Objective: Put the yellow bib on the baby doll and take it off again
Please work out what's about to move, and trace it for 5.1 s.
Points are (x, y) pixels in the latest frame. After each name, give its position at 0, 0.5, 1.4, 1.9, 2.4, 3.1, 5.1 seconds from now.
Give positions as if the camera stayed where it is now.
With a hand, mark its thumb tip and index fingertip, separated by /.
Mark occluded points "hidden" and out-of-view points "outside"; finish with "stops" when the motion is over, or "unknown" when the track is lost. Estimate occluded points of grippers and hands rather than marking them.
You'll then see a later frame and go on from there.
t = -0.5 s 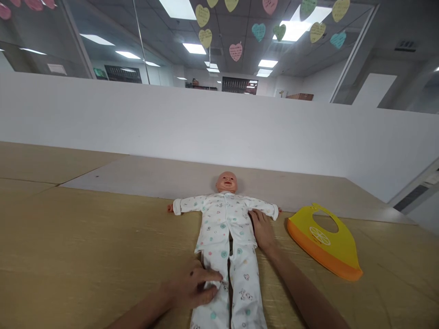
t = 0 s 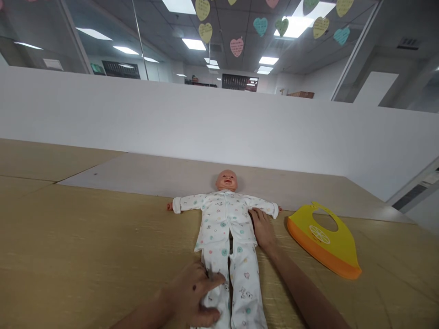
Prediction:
right hand: (256, 221)/(250, 211) (255, 226)/(248, 213) (254, 230)/(247, 214) unknown

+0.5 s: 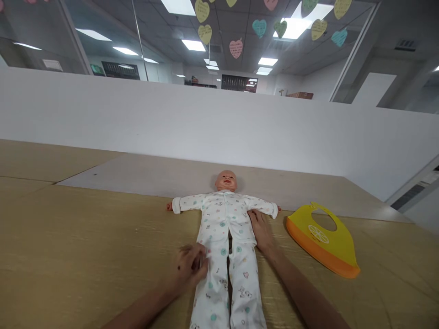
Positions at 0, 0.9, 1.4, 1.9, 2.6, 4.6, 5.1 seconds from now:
left hand: (203, 255)/(203, 257) (194, 244)/(199, 236) (193, 244)/(194, 244) (198, 243)/(199, 249) (196, 244)/(194, 253) (192, 240)/(191, 253) (195, 238)/(190, 255)

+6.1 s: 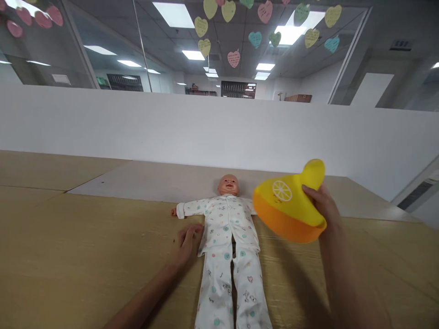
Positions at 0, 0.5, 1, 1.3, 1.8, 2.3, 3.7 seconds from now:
yellow bib with orange pocket: (287, 204) (227, 214) (228, 206) (228, 206) (227, 209) (227, 212) (228, 208)
left hand: (194, 225)/(202, 231) (199, 186)/(216, 197) (209, 189)/(208, 195) (210, 192)/(210, 194) (215, 196)/(216, 190) (215, 198)/(216, 194) (214, 187)/(211, 188)
right hand: (301, 187)/(304, 179) (243, 192)/(247, 169) (245, 189)/(254, 169) (245, 189)/(255, 169) (245, 194)/(247, 175) unknown

